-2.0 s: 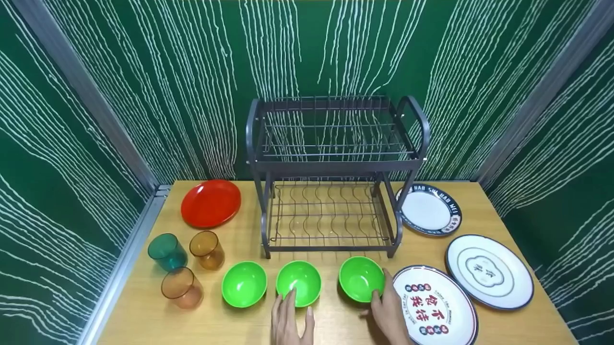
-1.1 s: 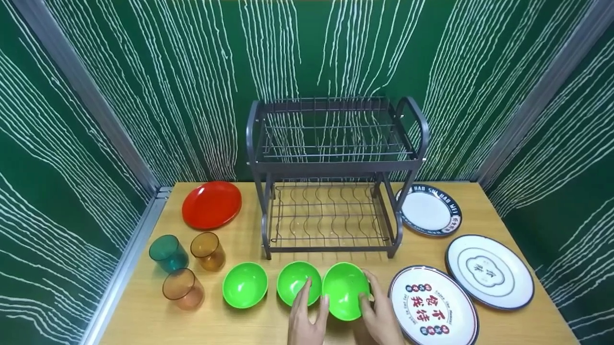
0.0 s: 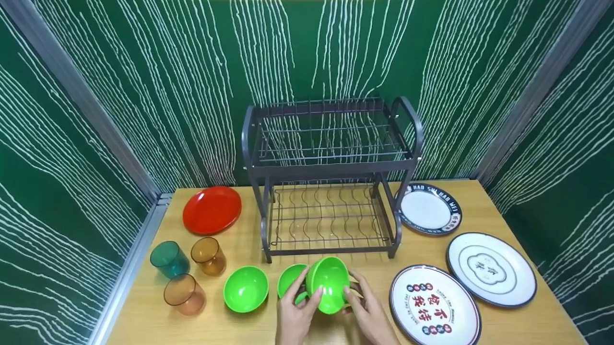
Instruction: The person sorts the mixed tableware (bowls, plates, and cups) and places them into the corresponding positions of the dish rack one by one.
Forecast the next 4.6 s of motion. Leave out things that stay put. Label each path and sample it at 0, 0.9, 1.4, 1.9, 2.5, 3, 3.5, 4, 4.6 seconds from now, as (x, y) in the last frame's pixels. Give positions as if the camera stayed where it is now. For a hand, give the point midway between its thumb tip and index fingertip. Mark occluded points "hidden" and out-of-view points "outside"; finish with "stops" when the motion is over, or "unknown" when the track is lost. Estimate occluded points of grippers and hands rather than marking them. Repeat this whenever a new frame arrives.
green plastic bowl: (328, 285) (295, 246) (284, 235) (280, 224) (282, 221) stops
green plastic bowl: (293, 284) (293, 284) (293, 284) (293, 284) (293, 284) (302, 286) (302, 286) (303, 287) (305, 291)
left hand: (326, 275) (301, 241) (294, 231) (297, 222) (301, 221) (303, 219) (303, 215) (301, 214) (298, 215)
right hand: (359, 276) (350, 276) (347, 277) (339, 278) (329, 278) (326, 278) (325, 278) (326, 280) (330, 281)

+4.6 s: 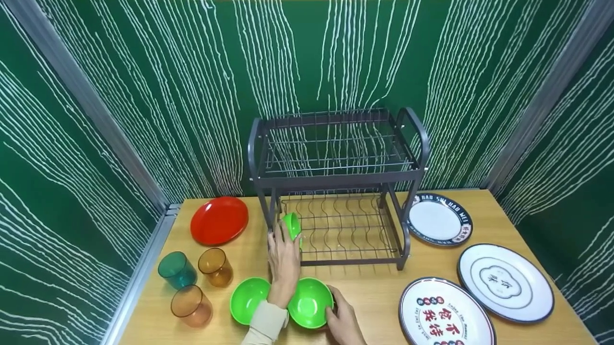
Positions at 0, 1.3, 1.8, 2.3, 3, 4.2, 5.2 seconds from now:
green plastic bowl: (311, 304) (318, 300) (322, 295) (326, 295) (327, 289) (315, 251) (310, 226)
left hand: (304, 226) (310, 238) (321, 259) (330, 264) (332, 263) (324, 231) (330, 218)
right hand: (337, 293) (342, 289) (348, 283) (350, 281) (350, 275) (351, 279) (358, 288)

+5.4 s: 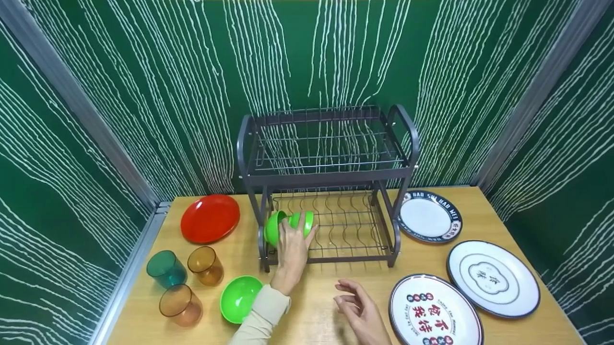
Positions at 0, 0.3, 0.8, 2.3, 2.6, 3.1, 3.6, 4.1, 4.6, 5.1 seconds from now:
green plastic bowl: (242, 299) (242, 299) (242, 299) (242, 299) (242, 299) (242, 299) (242, 299) (238, 301) (248, 302) (280, 303)
left hand: (323, 217) (322, 216) (319, 215) (290, 234) (273, 250) (259, 274) (249, 288) (238, 299) (248, 301) (279, 297)
right hand: (350, 287) (353, 286) (352, 286) (333, 289) (328, 291) (321, 294) (317, 296) (317, 297) (317, 296) (319, 290)

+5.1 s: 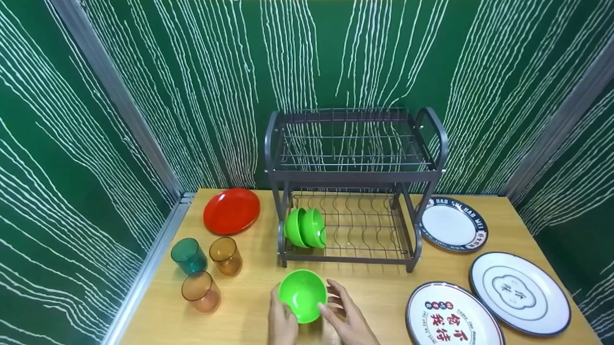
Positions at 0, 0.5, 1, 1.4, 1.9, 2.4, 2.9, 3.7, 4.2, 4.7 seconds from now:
green plastic bowl: (302, 295) (322, 296) (333, 293) (332, 293) (334, 301) (331, 299) (327, 284) (336, 251) (338, 237) (338, 231)
left hand: (296, 292) (317, 289) (328, 281) (333, 280) (348, 286) (357, 290) (349, 279) (292, 268) (253, 271) (228, 276)
right hand: (336, 289) (347, 286) (357, 280) (352, 288) (352, 293) (345, 295) (342, 282) (350, 249) (353, 234) (353, 228)

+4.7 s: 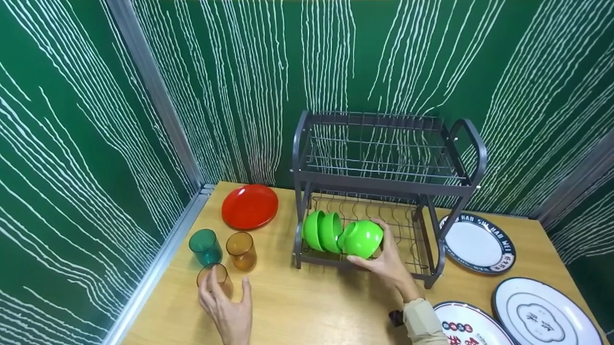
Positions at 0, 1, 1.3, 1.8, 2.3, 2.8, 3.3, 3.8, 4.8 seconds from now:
green plastic bowl: (361, 240) (351, 234) (348, 232) stops
translucent pinkish-orange cup: (215, 283) (213, 281) (213, 281) (214, 280) (218, 279) (231, 279) (261, 273) (299, 271) (341, 278)
left hand: (244, 271) (225, 277) (227, 277) (226, 276) (231, 274) (246, 274) (275, 267) (313, 265) (355, 275)
right hand: (374, 237) (361, 231) (358, 230) (355, 229) (358, 226) (365, 230) (363, 245) (357, 262) (370, 269)

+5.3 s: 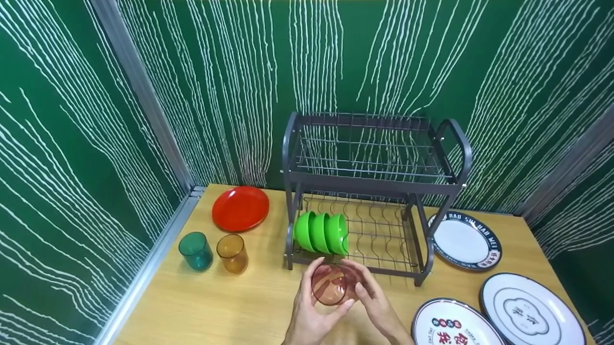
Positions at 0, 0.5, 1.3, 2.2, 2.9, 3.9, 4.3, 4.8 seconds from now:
translucent pinkish-orange cup: (334, 285) (349, 280) (344, 264) (364, 233) (363, 212) (357, 200) (351, 198) (346, 194)
left hand: (348, 278) (351, 281) (352, 269) (293, 248) (250, 247) (243, 245) (244, 247) (250, 253)
right hand: (364, 270) (369, 265) (354, 250) (375, 222) (376, 200) (367, 187) (362, 184) (354, 180)

